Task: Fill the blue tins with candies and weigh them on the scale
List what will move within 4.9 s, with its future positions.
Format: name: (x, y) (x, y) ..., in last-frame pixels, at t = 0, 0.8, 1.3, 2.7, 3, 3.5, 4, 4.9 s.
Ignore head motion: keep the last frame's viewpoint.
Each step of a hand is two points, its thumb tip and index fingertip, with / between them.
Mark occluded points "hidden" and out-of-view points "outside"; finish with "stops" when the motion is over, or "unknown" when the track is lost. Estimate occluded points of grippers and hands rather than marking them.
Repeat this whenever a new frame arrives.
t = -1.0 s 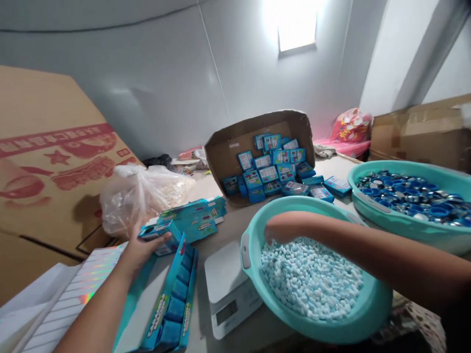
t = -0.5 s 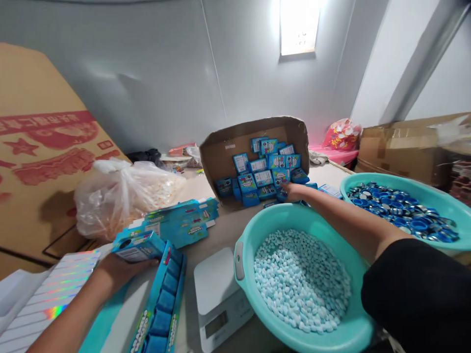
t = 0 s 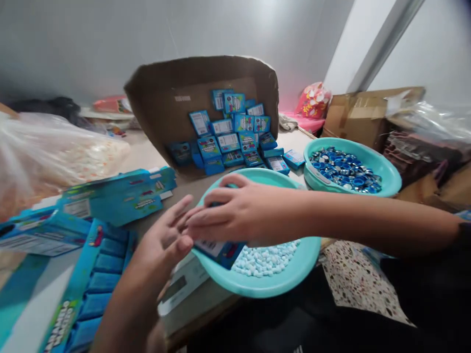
blue candy tin with round opening: (219, 246) (205, 201) (206, 196) (218, 195) (237, 212) (238, 214) (238, 213) (235, 218)
handful of pale blue candies: hidden hidden hidden (252, 207) (246, 181) (242, 188) (237, 189) (231, 195)
right hand: (232, 229)/(196, 233) (248, 240)/(232, 236) (229, 223)/(224, 224) (248, 188)/(244, 188) (245, 166)/(242, 165) (245, 170)/(243, 172) (243, 170)/(237, 176) (242, 164)/(235, 179)

